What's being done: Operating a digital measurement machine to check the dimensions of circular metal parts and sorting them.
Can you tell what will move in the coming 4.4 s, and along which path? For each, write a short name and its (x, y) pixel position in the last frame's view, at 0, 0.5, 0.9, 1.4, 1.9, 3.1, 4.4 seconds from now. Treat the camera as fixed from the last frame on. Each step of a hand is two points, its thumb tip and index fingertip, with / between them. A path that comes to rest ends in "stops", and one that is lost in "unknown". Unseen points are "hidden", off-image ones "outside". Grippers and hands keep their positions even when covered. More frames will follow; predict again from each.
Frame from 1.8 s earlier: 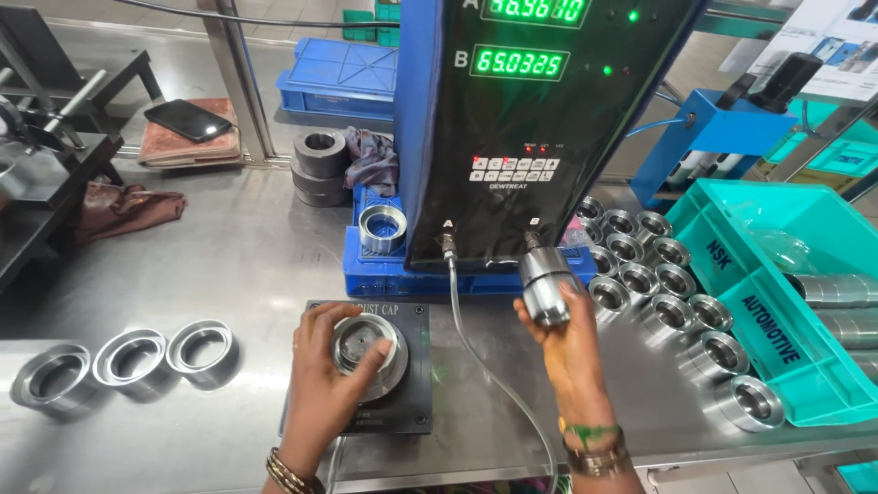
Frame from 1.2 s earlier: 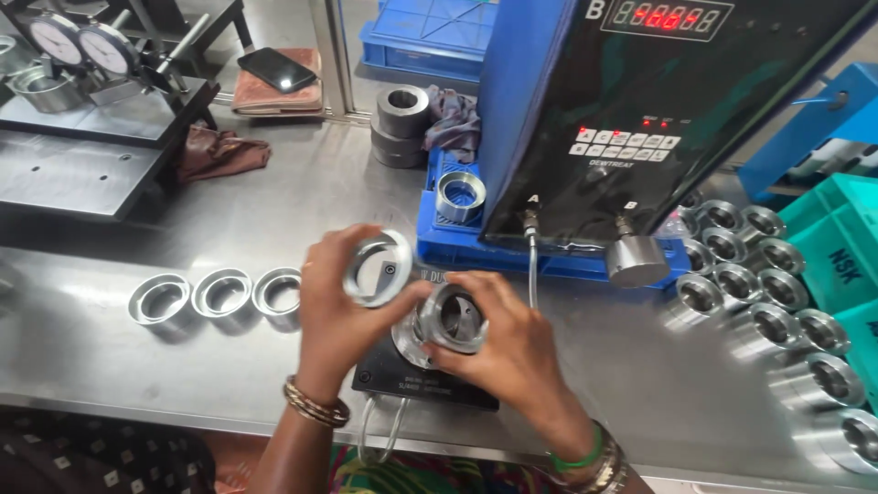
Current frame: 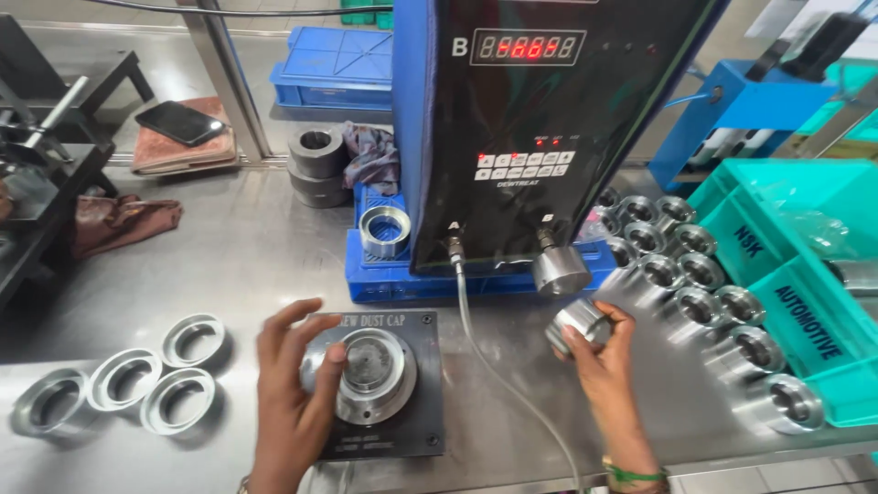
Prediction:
machined steel ring: (368, 360) (368, 364) (369, 362) (371, 364) (373, 363) (371, 363) (242, 363)
machined steel ring: (580, 327) (575, 291) (573, 294) (573, 295) (572, 296) (512, 361) (371, 362)
machined steel ring: (693, 312) (693, 312) (693, 312) (693, 312) (693, 312) (693, 312) (669, 348)
left hand: (337, 349)/(333, 324) (357, 340)/(365, 326) (357, 339)/(364, 326) (361, 339)/(366, 327) (362, 339)/(367, 327) (410, 397)/(375, 327) (365, 341)/(348, 318)
right hand: (570, 330)/(598, 306) (557, 294)/(595, 280) (559, 295)/(594, 282) (561, 293)/(598, 280) (570, 294)/(602, 286) (493, 377)/(526, 319) (641, 359)/(683, 343)

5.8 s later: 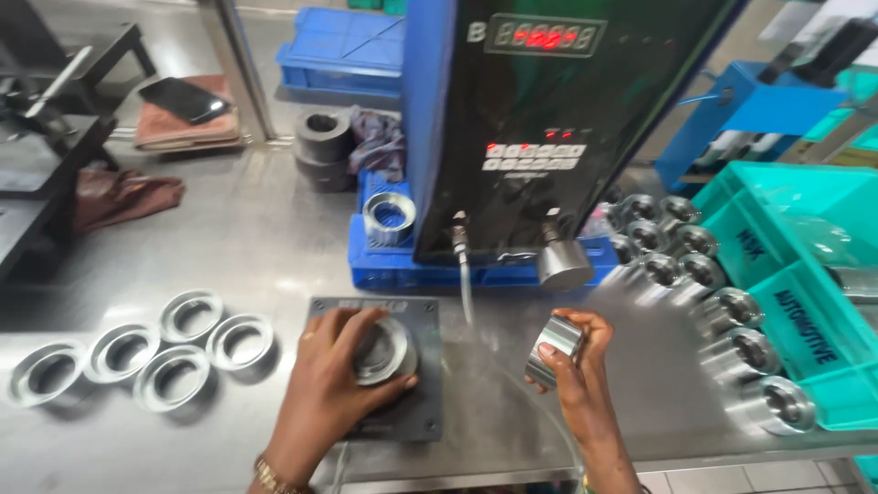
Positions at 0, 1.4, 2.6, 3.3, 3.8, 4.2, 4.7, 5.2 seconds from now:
machined steel ring: (377, 349) (184, 342) stops
machined steel ring: (557, 349) (368, 348) (362, 351) (376, 338) (260, 355) (253, 348) (240, 345) (240, 345)
machined steel ring: (741, 355) (742, 347) (564, 279) (504, 333) (373, 349) stops
machined steel ring: (775, 405) (775, 405) (775, 405) (775, 405) (775, 405) (768, 406) (574, 307) (570, 276)
left hand: (413, 384)/(376, 311) (290, 322)/(276, 301) (359, 329)/(360, 316) (406, 373)/(367, 296) (293, 365)/(249, 326) (288, 362)/(260, 331) (358, 327)/(343, 301) (363, 329)/(353, 307)
right hand: (542, 348)/(572, 312) (689, 367)/(735, 349) (586, 278)/(580, 272) (498, 341)/(510, 296) (425, 380)/(439, 313) (718, 412)/(768, 408) (556, 315)/(596, 292) (561, 279)/(596, 269)

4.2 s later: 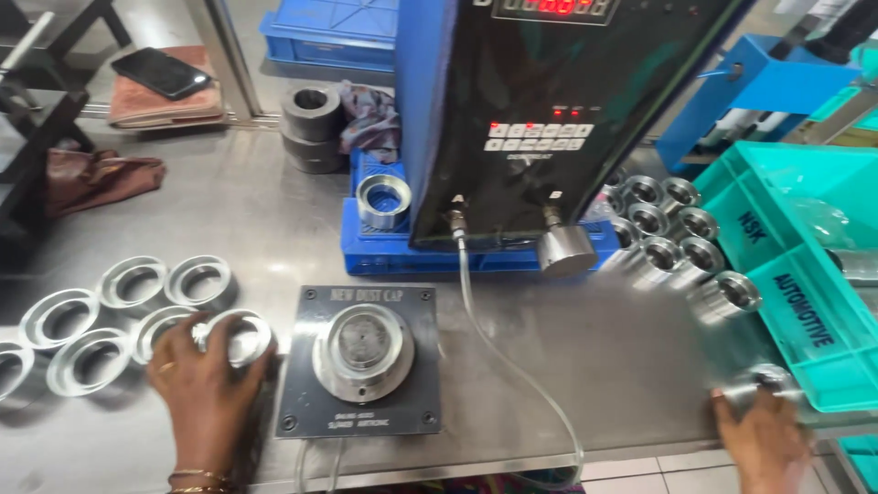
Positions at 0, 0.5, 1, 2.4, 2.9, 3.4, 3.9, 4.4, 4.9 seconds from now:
machined steel ring: (365, 340) (356, 342) (357, 342) (170, 411) (103, 399) stops
machined steel ring: (761, 390) (575, 295) (571, 263) (347, 345) (358, 341) stops
machined steel ring: (654, 258) (654, 258) (654, 258) (654, 258) (652, 255) (622, 320) (586, 310) (571, 269) (570, 270)
left hand: (275, 355)/(244, 323) (349, 320)/(332, 293) (354, 322)/(343, 299) (231, 405)/(171, 372) (241, 351)/(208, 334) (351, 329)/(342, 309) stops
right hand: (712, 395)/(760, 391) (555, 303)/(596, 279) (561, 266)/(597, 255) (309, 397)/(326, 303) (599, 296)/(630, 265) (602, 335)/(636, 322) (570, 310)/(597, 285) (553, 273)/(595, 257) (554, 275)/(599, 263)

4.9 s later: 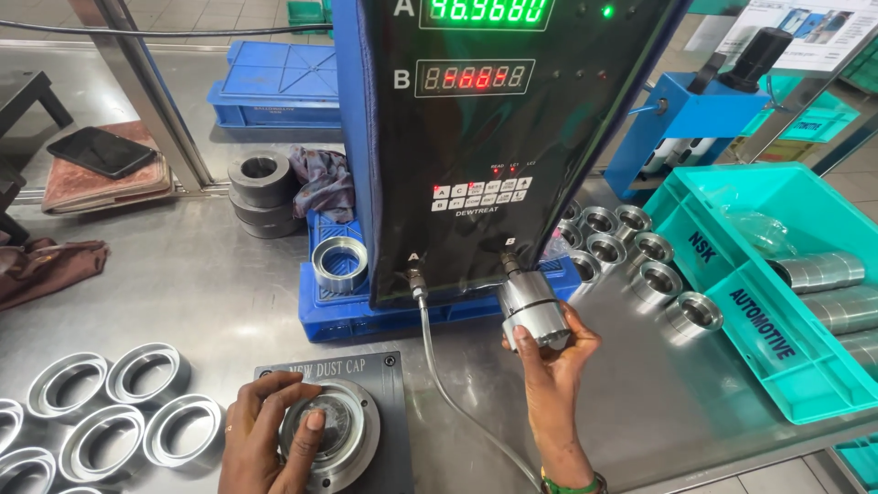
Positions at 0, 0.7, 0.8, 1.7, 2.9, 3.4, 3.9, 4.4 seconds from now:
machined steel ring: (322, 425) (325, 425) (322, 428) outside (32, 493) stops
machined steel ring: (538, 322) (533, 312) (536, 323) (294, 458) (329, 434) (325, 433) (324, 439) (146, 487)
machined steel ring: (693, 316) (693, 316) (693, 316) (693, 316) (546, 338) (537, 306) (537, 405) (306, 441)
left hand: (318, 412)/(313, 395) (318, 416)/(312, 394) (323, 422)/(311, 394) outside/(142, 457) (339, 422)/(336, 387) (333, 420)/(336, 392) (377, 464)/(328, 374) (224, 470)/(146, 434)
right hand: (521, 332)/(564, 313) (528, 319)/(555, 295) (523, 323)/(553, 295) outside/(291, 400) (528, 353)/(565, 325) (528, 315)/(561, 288) (541, 399)/(540, 365) outside/(281, 404)

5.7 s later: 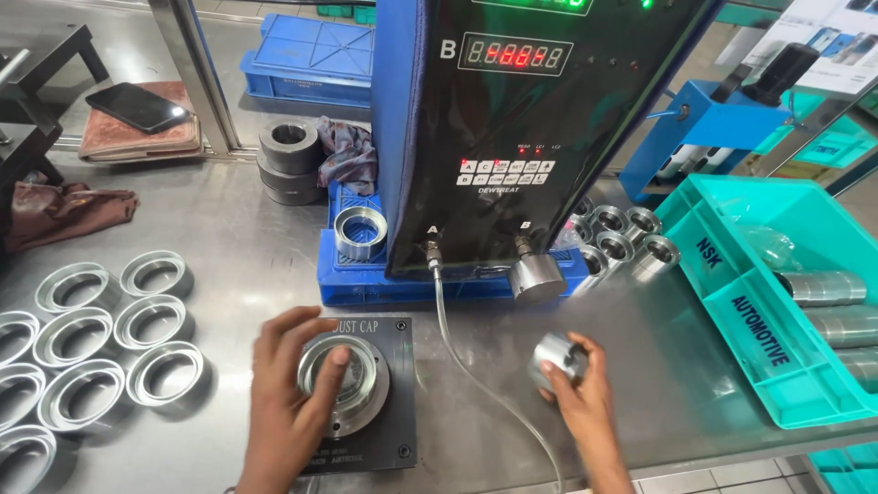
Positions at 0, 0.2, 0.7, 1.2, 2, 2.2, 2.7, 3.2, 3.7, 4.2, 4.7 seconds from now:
machined steel ring: (338, 372) (341, 375) (341, 377) (347, 377) (227, 400) (226, 398) (168, 373) (162, 372) (152, 374) (162, 373) (162, 373)
machined steel ring: (558, 361) (553, 307) (545, 286) (526, 364) (345, 374) (339, 372) (339, 372) (339, 372) (339, 372) (340, 371) (305, 340)
machined steel ring: (590, 262) (590, 262) (590, 262) (590, 262) (590, 262) (590, 262) (606, 311) (543, 326) (536, 287) (556, 334) (409, 386)
left hand: (340, 353)/(330, 329) (345, 354)/(346, 339) (346, 355)/(345, 339) (386, 405)/(348, 322) (259, 423)/(220, 375) (258, 410)/(217, 366) (199, 389)/(181, 367) (217, 388)/(202, 364) (215, 384)/(203, 363) (355, 404)/(321, 351) (362, 365)/(307, 304)
right hand: (542, 366)/(571, 336) (525, 321)/(574, 297) (544, 289)/(572, 276) (511, 373)/(545, 337) (352, 409)/(366, 341) (537, 311)/(546, 306) (585, 334)/(603, 314) (529, 338)/(553, 308) (556, 283)/(564, 277) (536, 332)/(573, 302) (388, 413)/(417, 332)

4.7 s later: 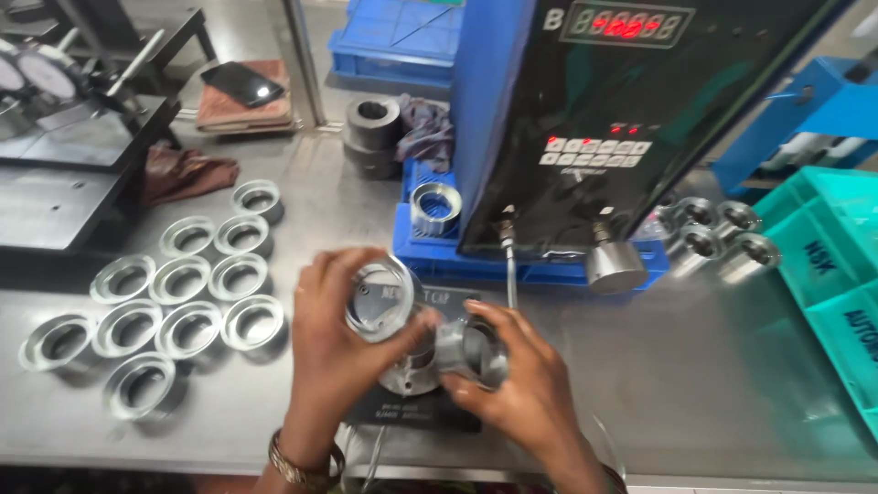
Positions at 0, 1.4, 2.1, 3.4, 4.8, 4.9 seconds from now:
machined steel ring: (379, 296) (308, 320) (314, 317) (295, 306) stops
machined steel ring: (471, 351) (404, 328) (404, 328) (419, 334) (271, 360) (271, 360)
machined steel ring: (694, 247) (684, 316) (630, 260) (577, 352) (436, 316) (444, 316)
left hand: (431, 324)/(385, 261) (342, 324)/(320, 292) (349, 330)/(325, 289) (448, 379)/(422, 295) (429, 316)/(411, 285) (434, 311)/(420, 286)
right hand: (452, 372)/(482, 299) (648, 333)/(686, 308) (599, 271)/(643, 257) (568, 363)/(588, 304) (707, 285)/(740, 269) (699, 298)/(716, 289)

